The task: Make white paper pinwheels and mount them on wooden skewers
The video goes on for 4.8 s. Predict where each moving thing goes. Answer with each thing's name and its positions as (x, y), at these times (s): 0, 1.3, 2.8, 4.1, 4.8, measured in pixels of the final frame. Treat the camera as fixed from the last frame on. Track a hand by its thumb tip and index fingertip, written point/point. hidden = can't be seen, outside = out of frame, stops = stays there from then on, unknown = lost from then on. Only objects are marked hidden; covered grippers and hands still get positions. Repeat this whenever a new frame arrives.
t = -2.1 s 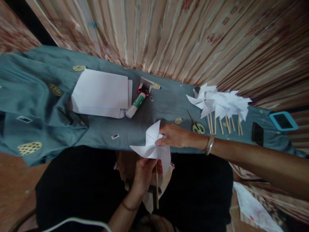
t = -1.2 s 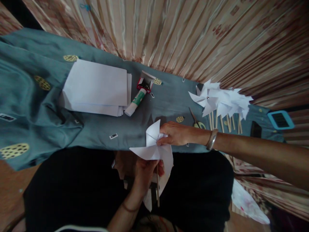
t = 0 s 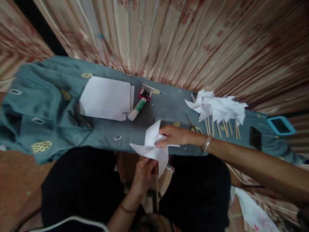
white paper pinwheel: (155, 145) (173, 103) (184, 112) (178, 107) (193, 118)
wooden skewer: (156, 177) (175, 136) (177, 136) (174, 142) (177, 146)
left hand: (161, 158)/(160, 160) (181, 129)/(175, 128) (181, 138)/(176, 134) (181, 136)/(176, 131) (182, 147)/(178, 144)
right hand: (156, 147)/(159, 146) (170, 142)/(168, 146) (191, 137)/(187, 135) (168, 150)/(170, 157) (221, 126)/(220, 120)

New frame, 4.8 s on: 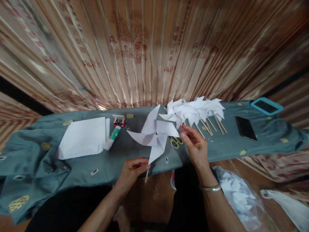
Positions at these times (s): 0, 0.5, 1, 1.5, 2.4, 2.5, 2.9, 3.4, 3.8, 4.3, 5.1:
white paper pinwheel: (156, 133) (150, 130) (149, 129) (152, 130) (151, 129) (150, 129) (152, 130) (148, 129) (149, 131) (150, 129) (149, 143)
wooden skewer: (149, 165) (147, 153) (145, 156) (148, 155) (146, 157) (146, 158) (146, 159) (144, 153) (144, 153) (145, 153) (145, 165)
left hand: (152, 165)/(152, 163) (150, 162)/(148, 158) (148, 162)/(147, 158) (150, 163)/(149, 159) (149, 161)/(148, 160) (148, 161)/(148, 159) (148, 163)/(148, 159) (146, 160)/(146, 156) (146, 160)/(146, 157) (148, 160)/(147, 156) (148, 173)/(150, 170)
right hand: (181, 134)/(182, 127) (164, 144)/(164, 143) (166, 144)/(164, 144) (170, 140)/(169, 136) (146, 163)/(142, 168) (155, 160)/(151, 164) (175, 139)/(177, 133) (155, 153)/(156, 150) (149, 157)/(149, 155) (154, 153)/(153, 153) (158, 161)/(160, 165)

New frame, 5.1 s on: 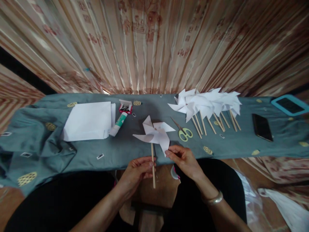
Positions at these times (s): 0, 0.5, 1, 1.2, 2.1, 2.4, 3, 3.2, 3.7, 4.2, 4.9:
white paper pinwheel: (157, 132) (154, 134) (153, 135) (153, 134) (152, 135) (151, 134) (151, 134) (151, 134) (151, 135) (151, 134) (153, 131)
wooden skewer: (153, 155) (150, 158) stops
right hand: (166, 152)/(167, 156) (159, 133)/(155, 129) (158, 133)/(154, 134) (158, 132)/(154, 134) (156, 133)/(153, 135) (155, 132)/(153, 134) (155, 132)/(153, 135) (155, 133)/(152, 137) (156, 139)/(152, 138) (150, 148)/(152, 137) (156, 135)/(153, 135)

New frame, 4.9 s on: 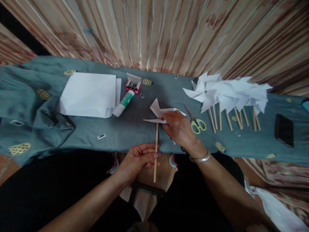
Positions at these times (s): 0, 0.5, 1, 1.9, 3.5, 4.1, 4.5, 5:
white paper pinwheel: (161, 117) (168, 113) (173, 109) (155, 124) (164, 151) (164, 149) (161, 150) (161, 147)
wooden skewer: (156, 147) (155, 143) (150, 125) (156, 123) (156, 123) (156, 123) (156, 123) (153, 117)
left hand: (163, 154)/(161, 148) (162, 149)/(159, 143) (152, 130)/(151, 120) (159, 123)/(155, 122) unknown
right hand: (165, 122)/(161, 121) (168, 115)/(165, 115) (172, 112)/(169, 114) (171, 129)/(157, 121) (166, 149)/(163, 137) (167, 148)/(165, 143) (165, 151)/(162, 149) (172, 142)/(167, 144)

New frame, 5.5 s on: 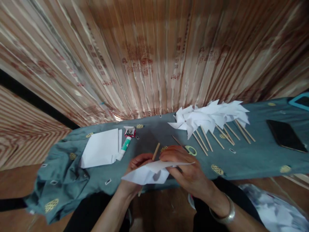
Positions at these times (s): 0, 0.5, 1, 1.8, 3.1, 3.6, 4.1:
white paper pinwheel: (154, 171) (156, 172) (157, 172) (159, 171) (156, 172) (154, 173) (148, 177)
wooden skewer: (153, 159) (157, 158) (158, 158) (159, 158) (155, 159) (143, 158) (148, 161)
left hand: (156, 162)/(153, 160) (156, 167)/(154, 169) (156, 166)/(155, 168) (156, 166)/(154, 173) (152, 167)/(153, 172) (146, 159)/(146, 155) (149, 169)/(151, 163)
right hand: (166, 162)/(160, 164) (170, 164)/(161, 161) (171, 161)/(162, 161) (169, 162)/(163, 161) (168, 162)/(161, 162) (164, 163)/(157, 165) (161, 166)/(150, 164)

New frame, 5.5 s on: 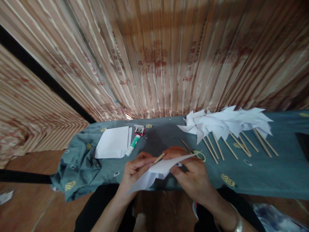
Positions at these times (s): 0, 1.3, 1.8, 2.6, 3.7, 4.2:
white paper pinwheel: (157, 171) (157, 163) (154, 165) (153, 166) (155, 175) (156, 176)
wooden skewer: (156, 161) (144, 193) (142, 193) (140, 195) (150, 215) (151, 215)
left hand: (154, 165)/(157, 161) (157, 171)/(159, 169) (154, 174)/(156, 172) (153, 174)/(156, 171) (156, 188)/(158, 190) (158, 195)/(160, 196)
right hand: (169, 161)/(162, 162) (157, 162)/(158, 161) (152, 165)/(155, 162) (153, 165)/(156, 162) (159, 176)/(165, 169) (161, 175)/(164, 172)

